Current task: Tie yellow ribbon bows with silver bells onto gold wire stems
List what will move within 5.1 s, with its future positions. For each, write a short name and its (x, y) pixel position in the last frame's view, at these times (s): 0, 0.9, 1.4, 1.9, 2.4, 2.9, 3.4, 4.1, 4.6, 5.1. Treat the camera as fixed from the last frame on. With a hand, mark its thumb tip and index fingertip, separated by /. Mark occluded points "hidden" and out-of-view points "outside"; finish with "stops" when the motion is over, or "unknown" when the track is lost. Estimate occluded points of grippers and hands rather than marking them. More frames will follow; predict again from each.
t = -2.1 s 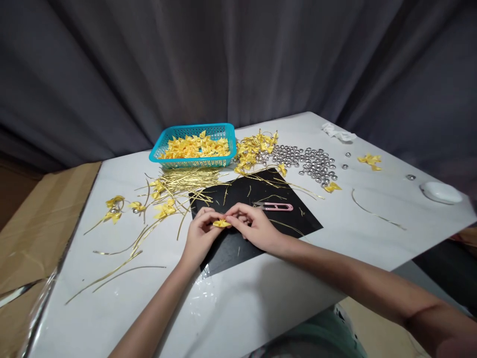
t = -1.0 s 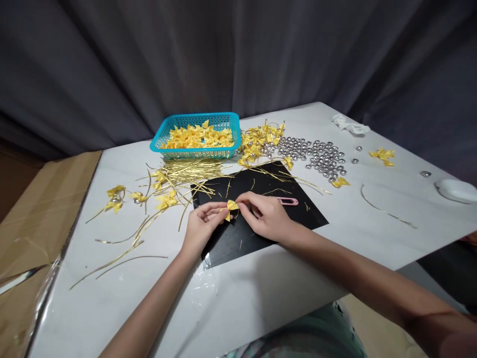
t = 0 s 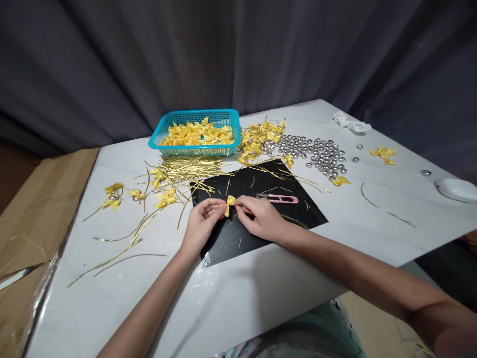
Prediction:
left hand: (231, 206)/(227, 204) (232, 206)/(228, 204) (232, 208)/(227, 205) (232, 208)/(226, 204) (231, 208)/(226, 205) (230, 208)/(226, 205) (232, 208)/(226, 205) (231, 209)/(224, 203) (230, 208)/(223, 204) (228, 209)/(214, 212)

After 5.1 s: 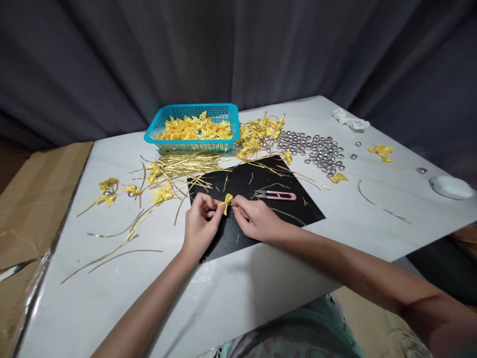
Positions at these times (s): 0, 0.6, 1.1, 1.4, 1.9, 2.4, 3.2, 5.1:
needle with gold thread: hidden hidden hidden hidden hidden hidden (236, 210) (261, 200)
left hand: (226, 205)/(212, 208) (223, 216)/(226, 225) (225, 216)/(226, 222) (225, 218)/(225, 225) (225, 221)/(224, 229) (222, 212)/(227, 208) (227, 208)/(230, 207) (222, 212)/(230, 211)
right hand: (235, 209)/(235, 213) (237, 209)/(233, 212) (234, 209)/(231, 207) (233, 208)/(229, 209) (233, 210)/(228, 212) (234, 209)/(228, 210) (234, 197)/(234, 195) (462, 50)/(441, 75)

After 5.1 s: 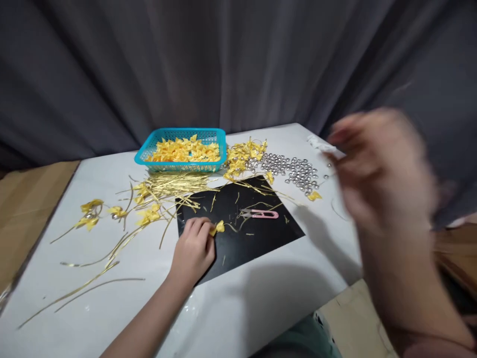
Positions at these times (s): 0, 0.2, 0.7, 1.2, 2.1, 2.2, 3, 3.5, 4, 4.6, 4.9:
yellow ribbon bow: (218, 228) (217, 231) (210, 224) (212, 242) (220, 258) (218, 257) (206, 240) (211, 221) (231, 207) (227, 205) (227, 195)
needle with gold thread: (238, 225) (245, 210) (296, 224) (290, 215) (248, 212) (259, 200) (270, 174) (268, 167) (283, 167) (318, 147) (329, 142)
left hand: (208, 233)/(216, 231) (215, 237)/(221, 225) (211, 234)/(216, 229) (219, 234)/(219, 234) (224, 236)/(227, 245) (217, 231)/(220, 241) (211, 225)/(215, 243) (206, 223)/(209, 217) (192, 221)/(194, 214) (226, 211)/(224, 215) (184, 207)/(185, 208)
right hand: (353, 130)/(348, 140) (248, 208)/(245, 217) (390, 148)/(397, 155) (424, 109)/(416, 118) (282, 174)/(279, 180) (313, 150)/(313, 155) (330, 116)/(329, 113) (333, 105)/(331, 105) (329, 109)/(326, 110) (352, 92)/(352, 94) (373, 115)/(377, 113)

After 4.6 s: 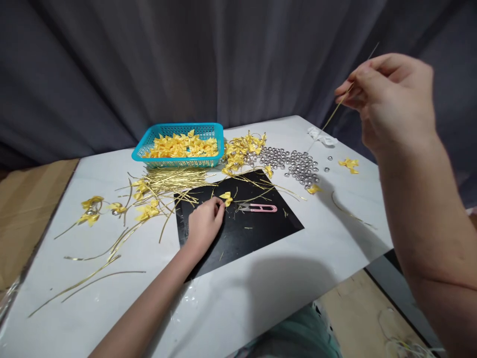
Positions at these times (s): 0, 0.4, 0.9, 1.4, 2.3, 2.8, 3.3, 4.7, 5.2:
yellow ribbon bow: (226, 199) (226, 189) (252, 203) (231, 215) (202, 231) (203, 235) (209, 227) (205, 222) (204, 221)
needle with gold thread: (317, 137) (330, 132) (299, 91) (264, 156) (223, 230) (254, 229) (253, 226) (285, 226) (226, 231)
left hand: (225, 205)/(223, 210) (182, 201)/(182, 202) (261, 200)/(254, 177) (225, 223)/(226, 240) (202, 230)/(206, 238) (202, 222)/(201, 249) (209, 228)/(204, 248) (204, 223)/(198, 244) (204, 223)/(198, 244)
right hand: (353, 76)/(352, 78) (376, 101)/(380, 98) (299, 91)/(299, 98) unknown

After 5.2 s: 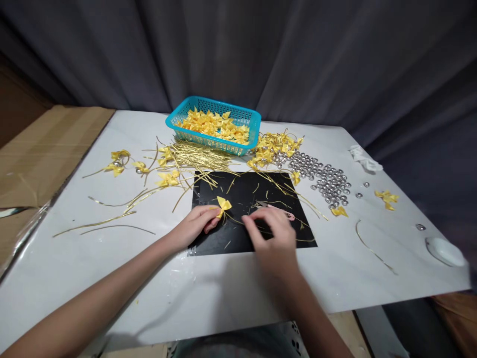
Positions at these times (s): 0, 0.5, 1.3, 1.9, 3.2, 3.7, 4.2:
needle with gold thread: (242, 223) (282, 235) (258, 215) (237, 220) (236, 209) (248, 214) (292, 214)
right hand: (248, 215)/(250, 220) (237, 222)/(235, 227) (262, 210)/(258, 215) (233, 217)/(230, 222) (230, 207)/(230, 210) (256, 209)/(256, 220) (380, 226)/(371, 228)

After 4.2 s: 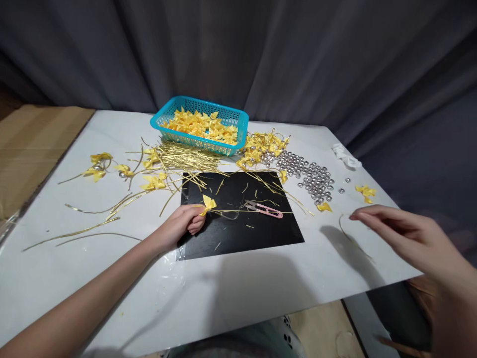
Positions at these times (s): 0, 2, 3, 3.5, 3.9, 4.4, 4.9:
yellow ribbon bow: (208, 205) (213, 208) (221, 224) (218, 220) (217, 214) (222, 229) (222, 220)
needle with gold thread: (279, 212) hidden hidden hidden hidden (230, 196) (231, 206)
left hand: (207, 208)/(193, 221) (210, 210)/(208, 226) (219, 223)/(214, 236) (216, 219)/(210, 233) (214, 216)/(206, 235) (228, 236)/(217, 261) (224, 230)/(220, 247)

